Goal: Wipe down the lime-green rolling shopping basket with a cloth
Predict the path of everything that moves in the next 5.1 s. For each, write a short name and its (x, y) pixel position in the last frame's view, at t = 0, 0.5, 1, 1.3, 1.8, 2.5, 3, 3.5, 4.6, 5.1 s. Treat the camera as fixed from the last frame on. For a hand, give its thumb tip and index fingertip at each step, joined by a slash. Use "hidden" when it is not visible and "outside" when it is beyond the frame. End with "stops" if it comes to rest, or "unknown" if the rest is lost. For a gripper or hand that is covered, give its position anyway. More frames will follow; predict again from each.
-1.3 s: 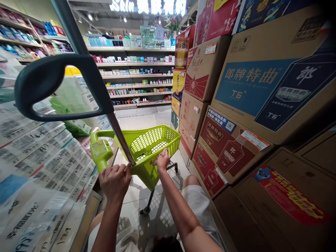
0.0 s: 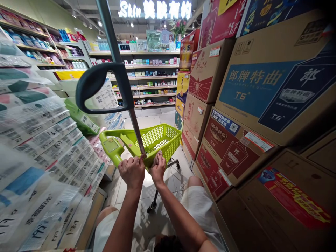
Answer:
lime-green rolling shopping basket: (149, 146) (148, 146) (145, 146) (140, 145) (136, 147) (135, 151) (139, 149) (138, 149) (139, 145) (137, 147)
pale pink cloth: (157, 157) (153, 171) (154, 170) (154, 159) (154, 167) (147, 145) (157, 157) (160, 171) (165, 155) (170, 150)
left hand: (142, 157)/(141, 161) (132, 156)/(135, 162) (137, 156)/(139, 162) (136, 159)/(138, 166) (132, 163)/(135, 169) (134, 164)/(137, 170) (144, 161)/(144, 165) (132, 156)/(133, 153) (134, 152)/(137, 150) (132, 149)/(130, 149)
right hand: (157, 166)/(156, 153) (153, 172)/(158, 161) (154, 170)/(159, 159) (153, 170)/(153, 154) (152, 156)/(144, 153) (149, 142)/(142, 142) (156, 160)/(152, 149) (162, 171)/(164, 158) (165, 166)/(167, 152) (173, 162)/(171, 144)

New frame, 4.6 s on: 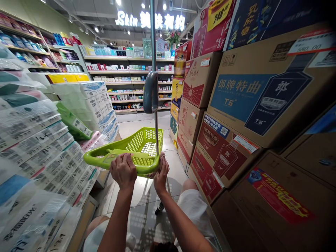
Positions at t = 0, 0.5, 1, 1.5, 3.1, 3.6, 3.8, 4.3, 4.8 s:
lime-green rolling shopping basket: (134, 150) (132, 152) (129, 156) (128, 156) (136, 155) (137, 156) (138, 157) (136, 158) (129, 157)
pale pink cloth: (160, 160) (164, 154) (159, 157) (164, 149) (154, 144) (161, 145) (165, 144) (169, 144) (158, 150)
left hand: (129, 157)/(131, 155) (127, 154)/(125, 154) (120, 156)/(120, 160) (129, 157)/(124, 160) (131, 163)/(131, 171) (131, 163)/(132, 171) (134, 161)/(136, 169) (127, 167)/(137, 168) (136, 168)/(138, 157)
right hand: (160, 171)/(162, 157) (168, 167)/(165, 148) (159, 161)/(152, 160) (165, 155)/(158, 151) (156, 146)/(149, 145) (166, 152)/(158, 145) (167, 157)/(162, 145) (171, 156)/(167, 144) (158, 154)/(151, 153)

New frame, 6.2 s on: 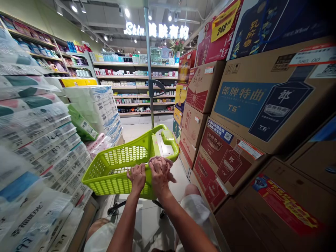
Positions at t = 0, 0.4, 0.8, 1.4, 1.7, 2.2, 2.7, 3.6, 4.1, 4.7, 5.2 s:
lime-green rolling shopping basket: (130, 164) (133, 168) (136, 168) (133, 172) (131, 172) (128, 176) (130, 172) (128, 171) (129, 168) (132, 166) (132, 164)
pale pink cloth: (161, 165) (171, 155) (173, 160) (171, 151) (174, 143) (149, 134) (153, 141) (162, 155) (164, 160) (159, 159) (161, 149)
left hand: (142, 168)/(145, 168) (145, 170)/(147, 173) (152, 167)/(154, 172) (152, 169)/(155, 172) (153, 169)/(155, 172) (150, 173)/(153, 174) (150, 169)/(151, 167) (143, 169)/(147, 171) (144, 168)/(148, 169) (143, 164)/(145, 163) (137, 169)/(139, 175)
right hand: (159, 170)/(152, 162) (174, 167)/(169, 154) (167, 173)/(169, 160) (171, 157)/(167, 150) (166, 152)/(163, 149) (148, 140)/(147, 140) unknown

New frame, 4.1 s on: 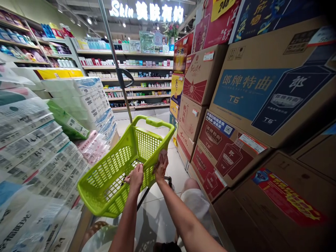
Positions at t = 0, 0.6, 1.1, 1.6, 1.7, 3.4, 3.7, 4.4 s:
lime-green rolling shopping basket: (125, 167) (127, 164) (127, 163) (129, 160) (129, 161) (136, 161) (136, 162) (138, 160)
pale pink cloth: (161, 156) (157, 155) (157, 145) (157, 142) (153, 147) (160, 165) (157, 167) (161, 169)
left hand: (140, 166)/(145, 166) (139, 162)/(141, 160) (133, 168)/(136, 173) (138, 169)/(141, 176) (140, 168)/(143, 176) unknown
right hand: (160, 164)/(161, 154) (158, 160)/(160, 150) (160, 156)/(156, 145) (158, 151)/(151, 142) (156, 157)/(150, 146) (159, 168)/(158, 159) (157, 171)/(155, 161) (160, 171)/(159, 165)

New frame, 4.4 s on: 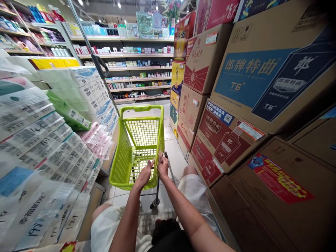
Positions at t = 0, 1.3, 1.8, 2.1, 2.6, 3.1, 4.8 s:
lime-green rolling shopping basket: (139, 148) (134, 147) (132, 149) (134, 146) (134, 145) (137, 141) (141, 155)
pale pink cloth: (161, 157) (152, 150) (156, 156) (163, 156) (155, 165) (155, 166) (131, 125)
right hand: (160, 158)/(158, 154) (156, 157)/(147, 152) (159, 165)/(154, 157) (165, 167)/(160, 157) (156, 171)/(150, 162) (156, 171)/(157, 161) (127, 126)/(122, 124)

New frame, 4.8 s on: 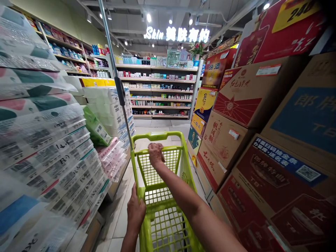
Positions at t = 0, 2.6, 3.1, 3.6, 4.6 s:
lime-green rolling shopping basket: (164, 193) (174, 202) (176, 213) (174, 196) (173, 186)
pale pink cloth: (156, 148) (147, 153) (142, 164) (143, 176) (163, 212)
left hand: (139, 201)/(136, 182) (149, 203)/(145, 184) (157, 211)/(150, 199) (152, 217)/(147, 209) (156, 189)/(158, 190)
right hand: (151, 149)/(147, 146) (149, 154)/(144, 149) (142, 170)/(134, 169) (142, 187)/(137, 191) (156, 230)/(153, 229)

